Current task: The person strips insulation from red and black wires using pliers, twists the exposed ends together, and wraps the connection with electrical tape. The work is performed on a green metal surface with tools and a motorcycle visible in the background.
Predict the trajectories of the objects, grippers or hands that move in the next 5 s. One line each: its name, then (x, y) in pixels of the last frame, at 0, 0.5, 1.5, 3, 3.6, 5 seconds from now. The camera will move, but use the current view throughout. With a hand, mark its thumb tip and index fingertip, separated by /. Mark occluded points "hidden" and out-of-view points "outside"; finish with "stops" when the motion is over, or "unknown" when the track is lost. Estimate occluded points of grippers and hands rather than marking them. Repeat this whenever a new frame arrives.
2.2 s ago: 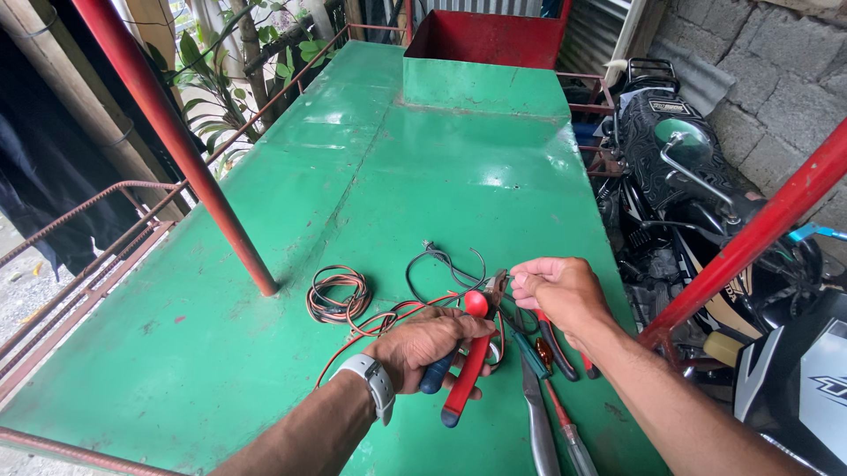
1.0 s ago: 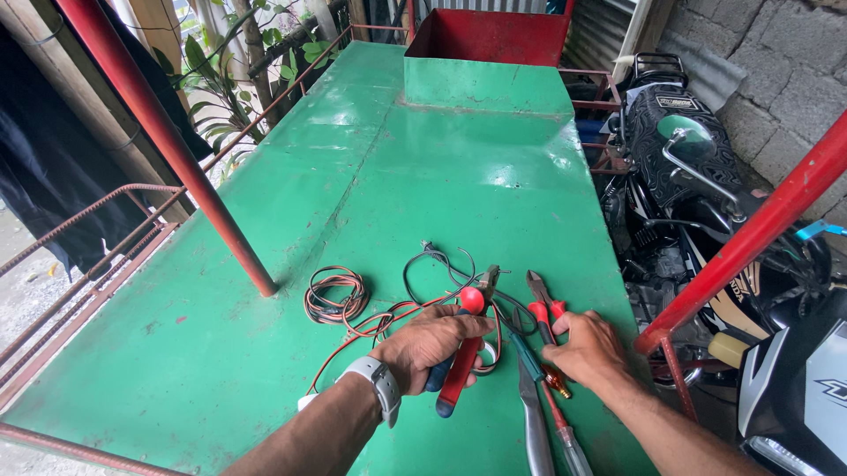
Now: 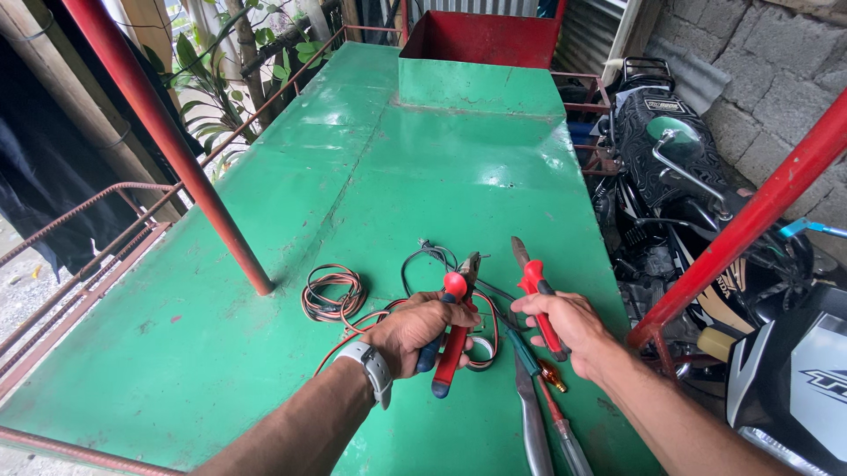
cutting pliers with red and black handles: (540, 296) (533, 297) (532, 301) (512, 309) (506, 294) (505, 295)
left hand: (478, 317)/(473, 315) (468, 324)/(475, 309) (475, 323)/(479, 315) (465, 326)/(465, 316) (464, 324)/(455, 297) (463, 323)/(460, 292)
right hand: (530, 307)/(518, 307) (548, 334)/(517, 309) (549, 333)/(528, 308) (495, 337)/(479, 313) (493, 321)/(472, 300) (495, 324)/(474, 303)

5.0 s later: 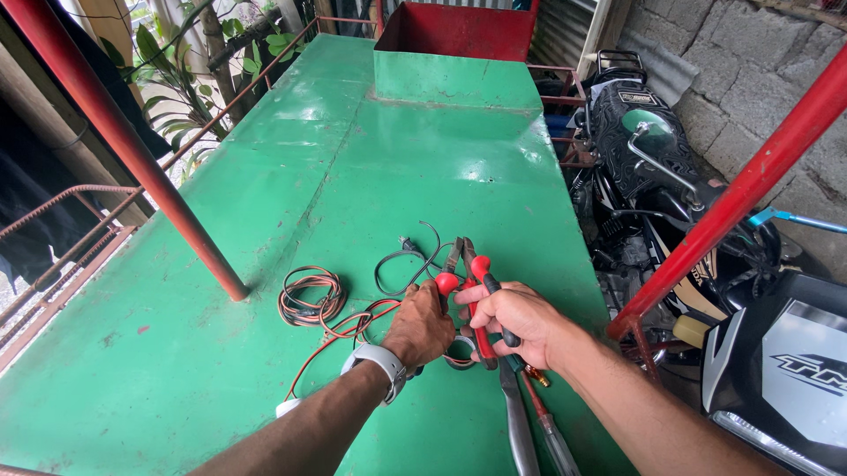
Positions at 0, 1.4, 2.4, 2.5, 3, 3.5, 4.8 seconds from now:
combination pliers with red and blue handles: (442, 301) (434, 294) (432, 290) (432, 291) (425, 294) (423, 292) (421, 287)
cutting pliers with red and black handles: (483, 296) (475, 286) (472, 278) (471, 277) (466, 279) (466, 276) (470, 274)
left hand: (445, 321)/(442, 289) (436, 312)/(433, 292) (446, 311)/(431, 305) (450, 308)/(424, 294) (432, 313)/(411, 285) (435, 310)/(434, 295) (443, 308)/(439, 300)
right hand: (476, 321)/(455, 301) (476, 322)/(450, 295) (470, 310)/(450, 289) (469, 310)/(449, 288) (467, 311)/(444, 287) (472, 310)/(449, 285) (476, 305)/(454, 278)

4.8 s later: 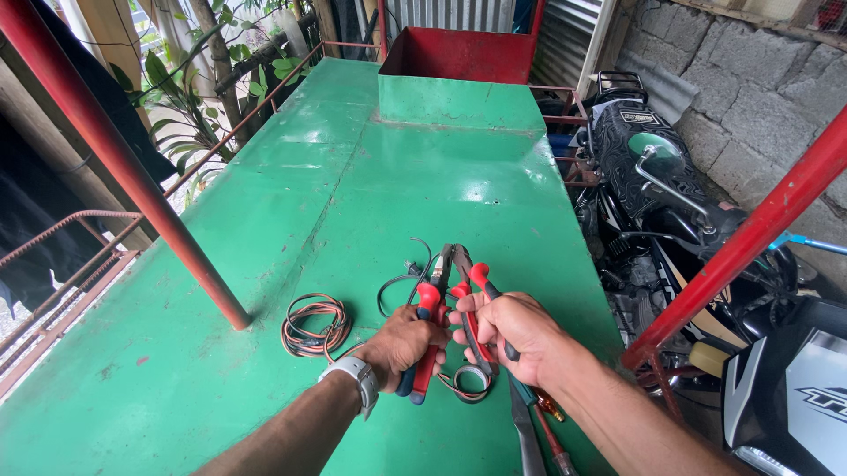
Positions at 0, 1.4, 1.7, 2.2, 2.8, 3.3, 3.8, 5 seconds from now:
combination pliers with red and blue handles: (427, 315) (430, 321) (428, 328) (427, 338) (427, 347) (433, 344) (451, 353) (444, 312)
cutting pliers with red and black handles: (478, 301) (484, 303) (491, 303) (507, 294) (510, 296) (516, 294) (517, 290) (514, 286)
black power cord with plug: (402, 284) (400, 284) (400, 286) (427, 294) (429, 294) (428, 293) (428, 291) (412, 285)
left hand: (450, 337)/(446, 328) (454, 338)/(445, 327) (451, 347)/(445, 333) (415, 356)/(418, 343) (421, 356)/(414, 336) (436, 375)/(437, 359) (460, 362)/(473, 378) (460, 328)/(461, 323)
right hand: (485, 335)/(462, 305) (481, 326)/(461, 304) (489, 326)/(468, 304) (534, 325)/(503, 308) (546, 323)/(528, 315) (544, 319)/(517, 309) (545, 319)/(521, 304) (536, 327)/(505, 308)

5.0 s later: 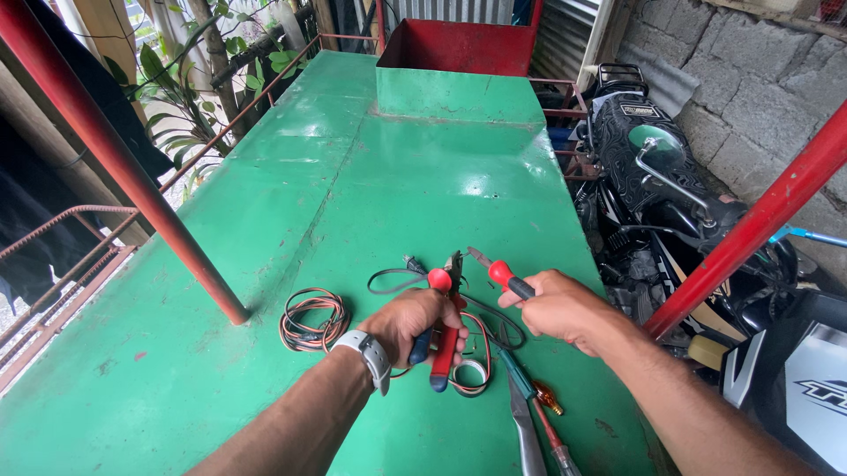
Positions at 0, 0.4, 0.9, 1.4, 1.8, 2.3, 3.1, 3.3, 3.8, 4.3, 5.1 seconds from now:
cutting pliers with red and black handles: (513, 282) (507, 300) (504, 288) (503, 293) (499, 288) (497, 302) (488, 302) stops
left hand: (459, 323)/(460, 318) (456, 333)/(453, 323) (456, 329)/(458, 323) (464, 321)/(470, 310) (475, 317)/(478, 314) (445, 333)/(440, 325) (437, 338)/(428, 321) (433, 340)/(419, 319) (449, 337)/(437, 323) (442, 338)/(432, 323) (460, 337)/(450, 320)
right hand: (536, 322)/(504, 303) (518, 329)/(484, 309) (529, 328)/(499, 302) (515, 335)/(487, 310) (514, 325)/(495, 304) (493, 329)/(468, 309) (494, 330)/(463, 308) (495, 333)/(464, 310) (500, 332)/(474, 304) (504, 334)/(477, 310) (494, 332)/(468, 304)

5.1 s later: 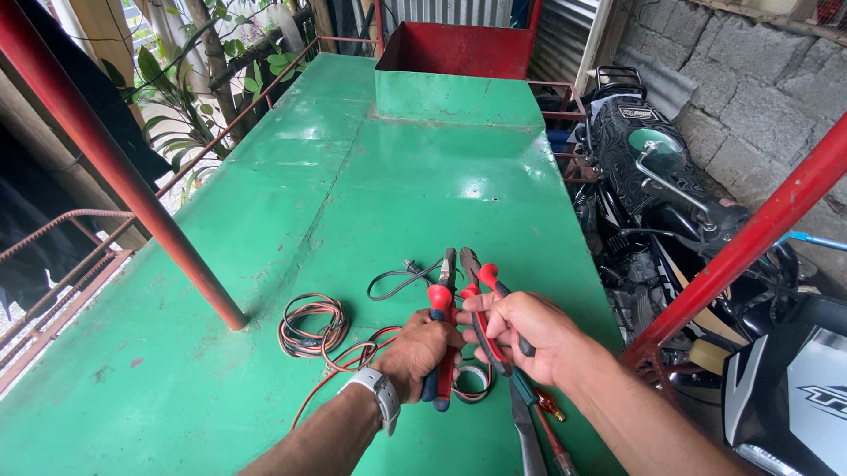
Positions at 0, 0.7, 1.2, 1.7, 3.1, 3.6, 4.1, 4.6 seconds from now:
combination pliers with red and blue handles: (441, 320) (433, 326) (436, 334) (437, 334) (460, 348) (461, 351) (467, 355) (493, 353)
cutting pliers with red and black handles: (487, 303) (518, 313) (549, 337) (552, 346) (546, 333) stops
black power cord with plug: (409, 278) (410, 285) (411, 286) (410, 286) (425, 284) stops
left hand: (460, 339)/(450, 322) (457, 338)/(455, 339) (456, 344)/(462, 348) (455, 339)/(460, 337) (417, 289)/(405, 292) (409, 292)/(409, 284) (411, 298)/(415, 295) (440, 308)/(437, 307)
right hand: (494, 334)/(467, 306) (516, 342)/(502, 332) (548, 363)/(557, 359) (539, 345)/(548, 331) (459, 379)/(467, 323) (477, 387)/(464, 336) (481, 386)/(470, 366) (492, 388)/(477, 369)

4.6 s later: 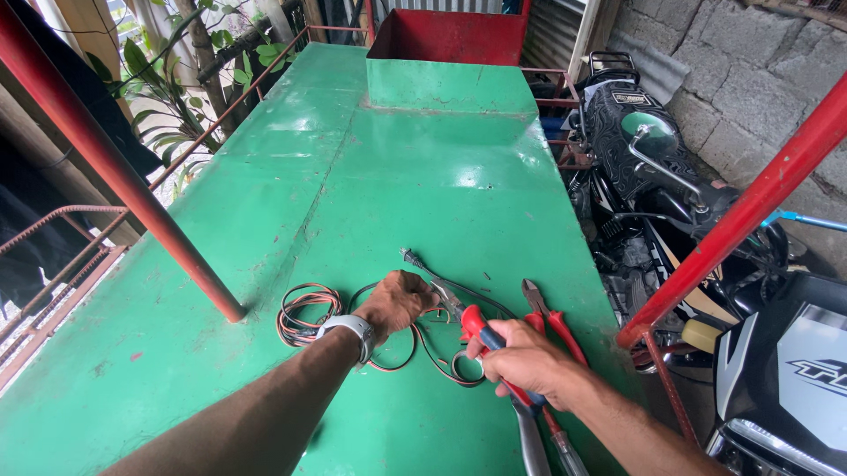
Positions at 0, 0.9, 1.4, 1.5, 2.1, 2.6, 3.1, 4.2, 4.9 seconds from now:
combination pliers with red and blue handles: (488, 338) (546, 337) (540, 332) stops
black power cord with plug: (425, 278) (421, 290) (409, 289) (407, 290) (402, 290) (406, 275) (409, 297) (405, 288) (411, 286)
coil of red and black wire: (310, 315) (310, 315) (310, 315) (310, 315) (310, 315) (310, 315) (310, 315) (308, 312) (259, 258)
left hand: (436, 297)/(433, 296) (394, 295)/(386, 305) (364, 279)/(360, 290) (357, 273)/(353, 285) (361, 266)/(354, 275) (369, 254)/(366, 258) (382, 313)/(393, 305) (304, 322)/(314, 295) (273, 254)/(272, 232)
right hand: (488, 373)/(473, 356) (545, 365)/(550, 332) (491, 334)/(493, 318) (456, 345)/(458, 336) (381, 364)/(382, 355) (391, 345)/(390, 344) (406, 324)/(398, 317) (418, 303)/(408, 300) (438, 296)/(429, 294)

